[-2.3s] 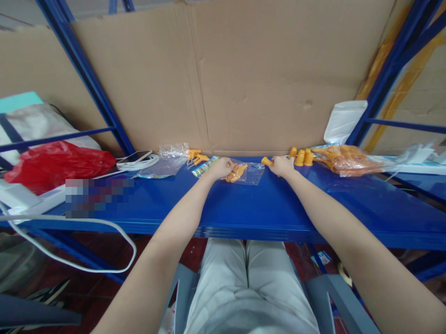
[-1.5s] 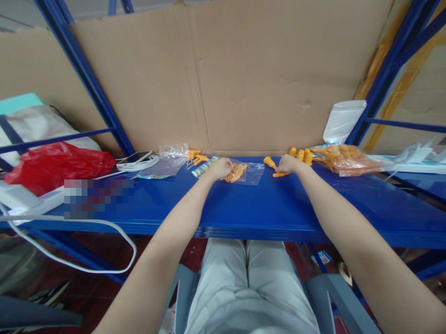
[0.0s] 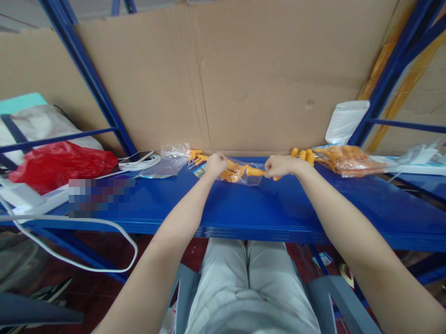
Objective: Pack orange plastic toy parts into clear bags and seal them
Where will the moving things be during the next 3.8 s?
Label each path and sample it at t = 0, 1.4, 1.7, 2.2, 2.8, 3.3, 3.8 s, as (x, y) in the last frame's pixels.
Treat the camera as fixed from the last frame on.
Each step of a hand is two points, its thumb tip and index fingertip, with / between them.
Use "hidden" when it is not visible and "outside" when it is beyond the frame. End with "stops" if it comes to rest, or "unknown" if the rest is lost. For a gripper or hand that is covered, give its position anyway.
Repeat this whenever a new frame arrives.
clear plastic bag with colorful header: (233, 173) (229, 172) (229, 172) (221, 170) (218, 169) (220, 170) (227, 172)
orange plastic toy part: (277, 176) (244, 172) (242, 172) hidden hidden hidden hidden
left hand: (223, 159)/(225, 161) (220, 160)/(223, 160) (239, 159)/(232, 160) (239, 164)/(235, 164) (241, 165)/(240, 166) (245, 167)/(246, 169) (218, 160)/(220, 161)
right hand: (269, 175)/(270, 179) (244, 170)/(242, 168) (242, 169)/(243, 167) (237, 175)/(239, 170) (244, 173)/(238, 174) (247, 174)/(242, 173) (244, 177)/(230, 175)

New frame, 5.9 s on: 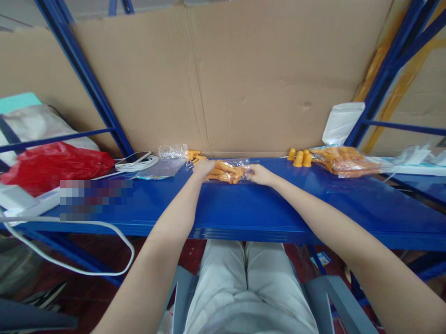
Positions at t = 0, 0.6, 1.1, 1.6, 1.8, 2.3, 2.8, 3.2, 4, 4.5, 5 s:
clear plastic bag with colorful header: (226, 173) (238, 176) (237, 176) (242, 180) (240, 180) (242, 186) (244, 189) (246, 191) (246, 187) stops
left hand: (214, 161)/(209, 165) (222, 158)/(218, 168) (218, 158)/(216, 168) (227, 164)/(227, 172) (224, 162)/(221, 167) (225, 163)/(225, 171) (236, 166)/(236, 173) (234, 169)/(232, 174) (228, 167)/(229, 164) stops
right hand: (245, 174)/(238, 173) (256, 164)/(257, 170) (253, 167)/(256, 170) (259, 164)/(259, 168) (259, 161)/(259, 167) (257, 161)/(258, 165) (255, 168)/(257, 171) (249, 168)/(254, 171) (260, 163)/(264, 167) (260, 170)/(261, 171) (262, 170)/(262, 169)

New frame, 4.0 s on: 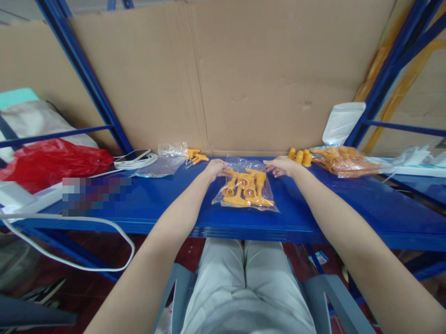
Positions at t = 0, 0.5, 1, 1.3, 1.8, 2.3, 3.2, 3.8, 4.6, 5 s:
left hand: (228, 166)/(228, 163) (228, 166)/(226, 163) (227, 165)/(226, 163) (230, 167)/(227, 164) (231, 168)/(230, 164) (233, 166)/(228, 165) (225, 170)/(230, 171) (231, 173)/(231, 174) (255, 169)/(262, 171) (252, 169)/(258, 173)
right hand: (260, 162)/(264, 166) (260, 170)/(261, 170) (262, 169)/(262, 168) (261, 169)/(262, 167) (261, 169)/(260, 166) (263, 169)/(262, 167) (271, 170)/(266, 170) (270, 169)/(265, 173) (267, 167)/(264, 171) (259, 166)/(251, 165)

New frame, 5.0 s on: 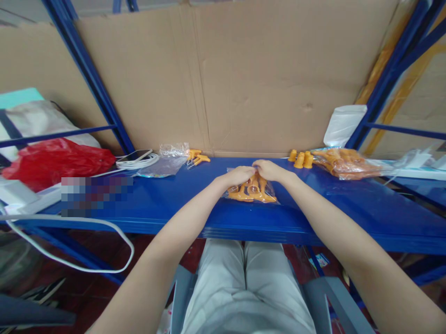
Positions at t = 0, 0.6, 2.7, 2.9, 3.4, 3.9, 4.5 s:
left hand: (253, 170)/(258, 174) (250, 170)/(252, 178) (244, 166)/(237, 171) stops
right hand: (260, 167)/(252, 167) (262, 172)/(257, 174) (259, 163)/(257, 166) (258, 163)/(260, 166) (260, 164)/(259, 166) (261, 164)/(262, 167) (266, 163)/(266, 168)

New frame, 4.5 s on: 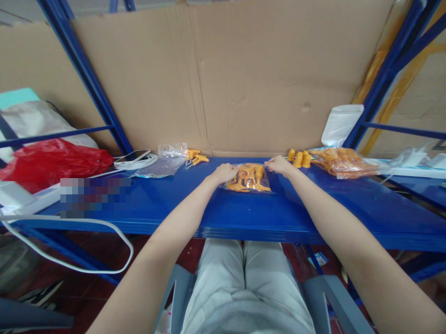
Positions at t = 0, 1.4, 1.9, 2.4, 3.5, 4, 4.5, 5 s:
left hand: (240, 166)/(234, 173) (239, 165)/(237, 167) (242, 164)/(246, 170) (246, 165)/(249, 171) (244, 164)/(245, 172) (245, 164)/(247, 172) (243, 164)/(243, 170) (245, 168)/(247, 171)
right hand: (265, 163)/(264, 168) (264, 161)/(262, 161) (255, 167)/(248, 168) (249, 168)/(244, 167) (255, 166)/(256, 170) (257, 166)/(258, 169) stops

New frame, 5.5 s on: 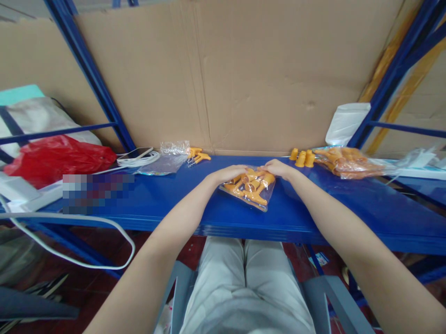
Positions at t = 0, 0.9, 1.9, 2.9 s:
left hand: (247, 171)/(253, 170) (243, 160)/(244, 160) (246, 164)/(247, 173) (230, 145)/(235, 156)
right hand: (261, 168)/(261, 173) (263, 168)/(266, 173) (256, 165)/(260, 173) (248, 173)/(242, 174)

